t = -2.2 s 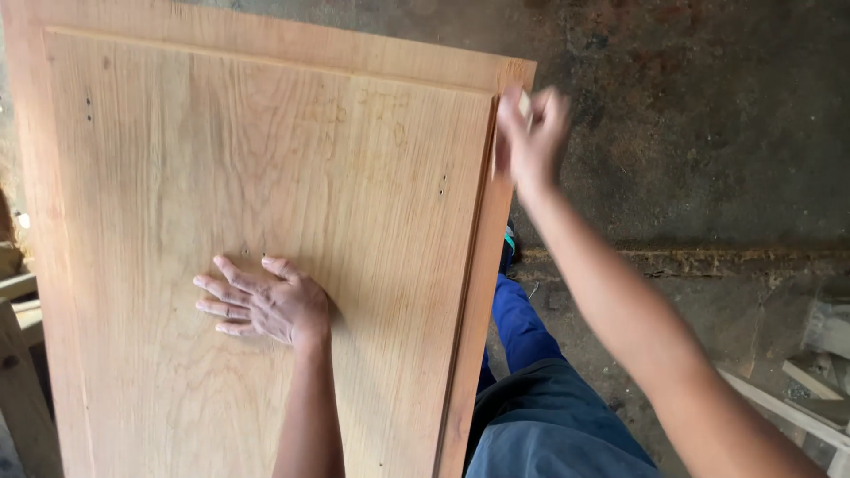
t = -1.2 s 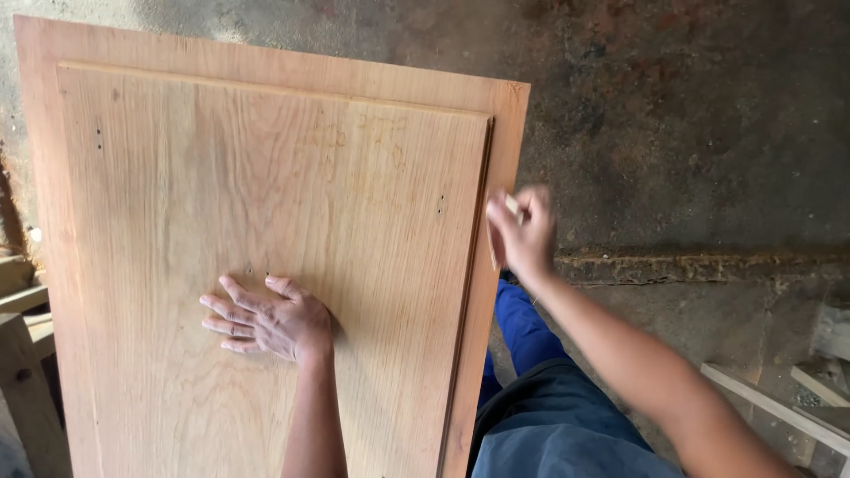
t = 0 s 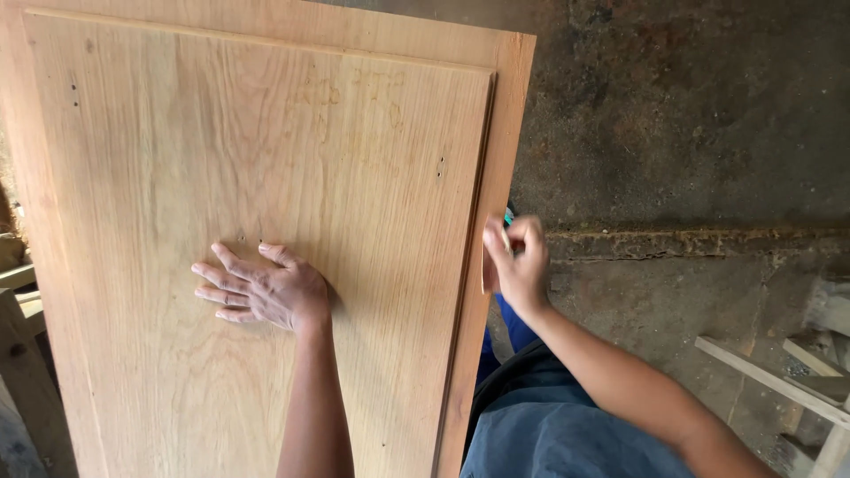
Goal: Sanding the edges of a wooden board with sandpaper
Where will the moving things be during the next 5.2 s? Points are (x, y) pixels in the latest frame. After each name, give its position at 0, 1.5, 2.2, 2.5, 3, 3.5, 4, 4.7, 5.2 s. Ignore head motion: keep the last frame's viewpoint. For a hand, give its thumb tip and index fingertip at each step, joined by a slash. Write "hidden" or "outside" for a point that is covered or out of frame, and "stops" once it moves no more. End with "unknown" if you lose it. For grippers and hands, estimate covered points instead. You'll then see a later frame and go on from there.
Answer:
folded piece of sandpaper: (494, 255) (512, 155) (508, 255) (523, 70) (515, 110) (503, 191) (497, 191) (511, 203) (493, 204)
left hand: (260, 250)/(214, 248) (508, 206)/(510, 169) (516, 278)/(512, 249) (531, 127)/(524, 93) (511, 167)/(510, 122) (503, 225)/(501, 180) (511, 236)/(505, 190) (517, 236)/(513, 213) (508, 232)/(496, 213)
right hand: (495, 211)/(511, 226) (596, 164)/(597, 156) (594, 117)/(599, 116) (610, 238)/(612, 233) (638, 237)/(638, 237) (645, 250)/(644, 249) (650, 267)/(650, 267) (542, 22)/(548, 25) outside

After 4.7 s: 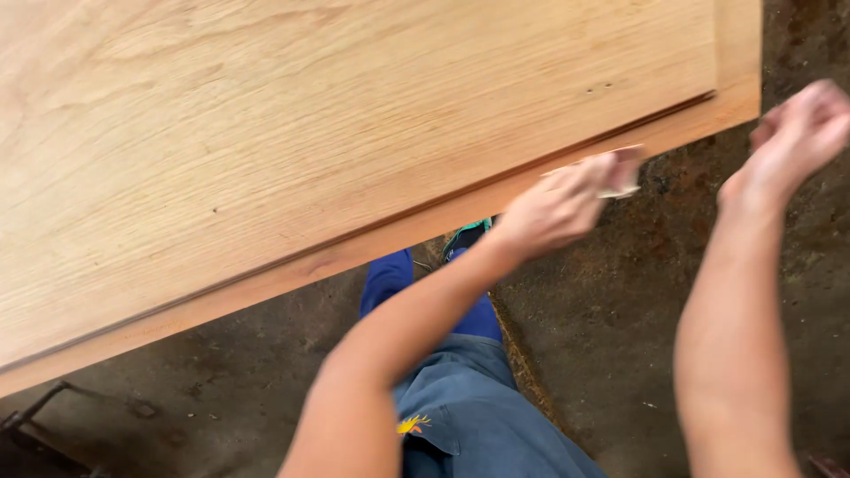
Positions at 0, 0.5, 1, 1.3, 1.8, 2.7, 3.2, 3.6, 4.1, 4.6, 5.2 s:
folded piece of sandpaper: (616, 173) (609, 154) (683, 130) (454, 216) (393, 245) (456, 215) (526, 199) (456, 236) (498, 207) (513, 210) (607, 158)
left hand: (575, 201)/(605, 181) (576, 189)/(600, 163) (650, 160)/(668, 139) (456, 230)/(464, 215) (392, 264)/(404, 247) (455, 239)/(467, 221) (503, 222)/(524, 204) (456, 255)/(473, 239) (491, 234)/(511, 216) (509, 227)/(533, 205) (583, 184)/(599, 164)
right hand: (803, 99)/(801, 107) outside/(813, 8) outside/(803, 3) outside/(803, 3) (800, 0)/(801, 7) (802, 1)/(806, 9) (815, 4)/(812, 23) (814, 11)/(814, 21) (814, 18)/(814, 22) (810, 13)/(806, 17) (801, 6)/(807, 24)

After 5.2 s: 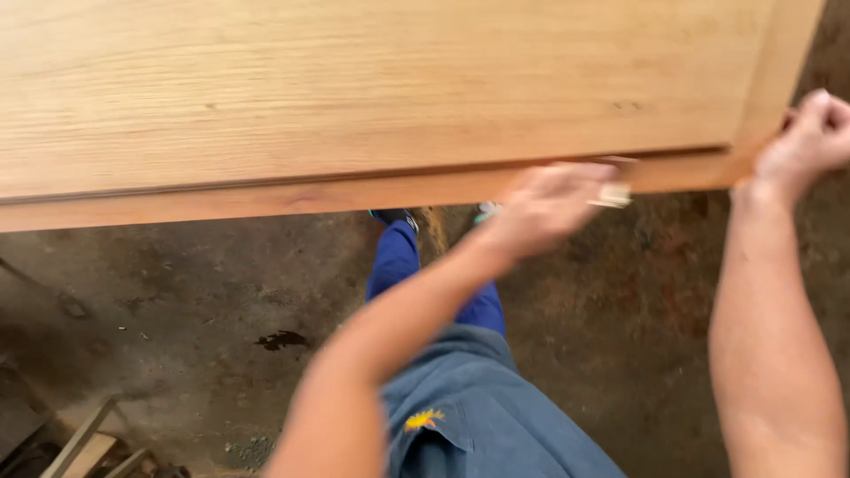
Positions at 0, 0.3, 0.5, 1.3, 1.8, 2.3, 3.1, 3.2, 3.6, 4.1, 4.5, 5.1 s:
folded piece of sandpaper: (607, 181) (355, 197) (490, 200) (293, 214) (257, 219) (257, 227) (275, 218) (241, 216) (233, 217) (252, 225) (239, 206) (363, 197)
left hand: (577, 200)/(597, 184) (326, 216)/(351, 202) (463, 211)/(482, 205) (277, 220)/(268, 204) (102, 115)/(24, 82) (121, 104)/(52, 79) (114, 99)/(51, 78) (113, 100)/(50, 82) (104, 102)/(47, 87) (102, 105)/(50, 85) (127, 102)/(56, 90) (118, 99)/(52, 76)
right hand: (813, 101)/(814, 118) (799, 99)/(773, 68) unknown

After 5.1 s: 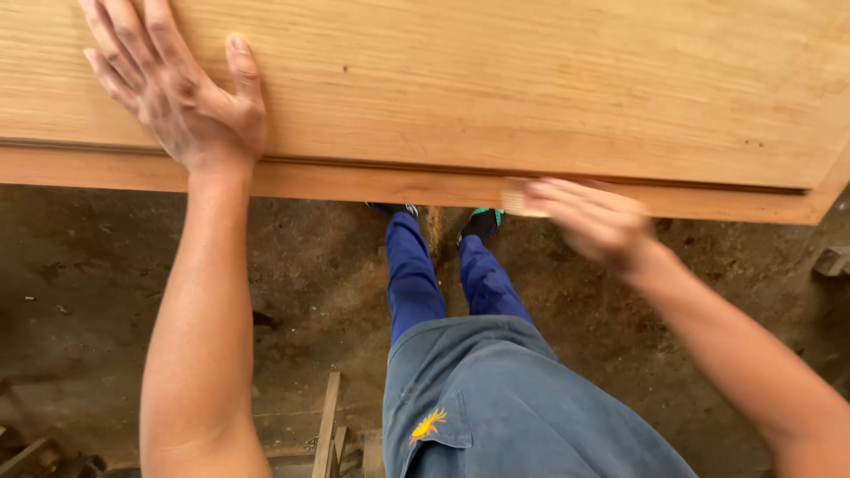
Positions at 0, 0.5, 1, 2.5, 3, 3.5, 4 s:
folded piece of sandpaper: (526, 197) (640, 200) (655, 218) (458, 213) (399, 192) (395, 192) (501, 192)
left hand: (232, 30)/outside (233, 26)/outside (232, 28)/outside (222, 45)/outside (224, 36)/outside (221, 30)/outside (227, 29)/outside
right hand: (547, 208)/(528, 205) (647, 211)/(629, 209) (648, 224)/(631, 224) (504, 226)/(467, 219) (444, 210)/(420, 202) (439, 208)/(417, 200) (531, 210)/(510, 205)

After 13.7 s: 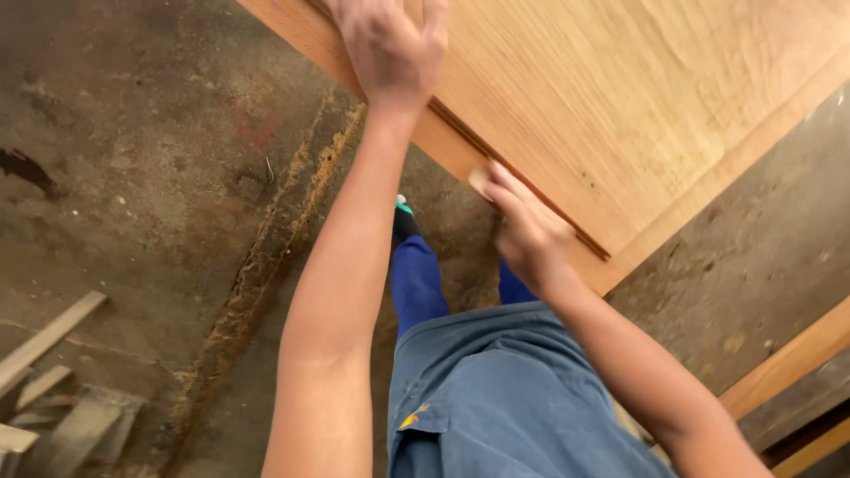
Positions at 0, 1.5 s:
folded piece of sandpaper: (486, 181) (452, 145)
right hand: (515, 200)/(493, 187) outside

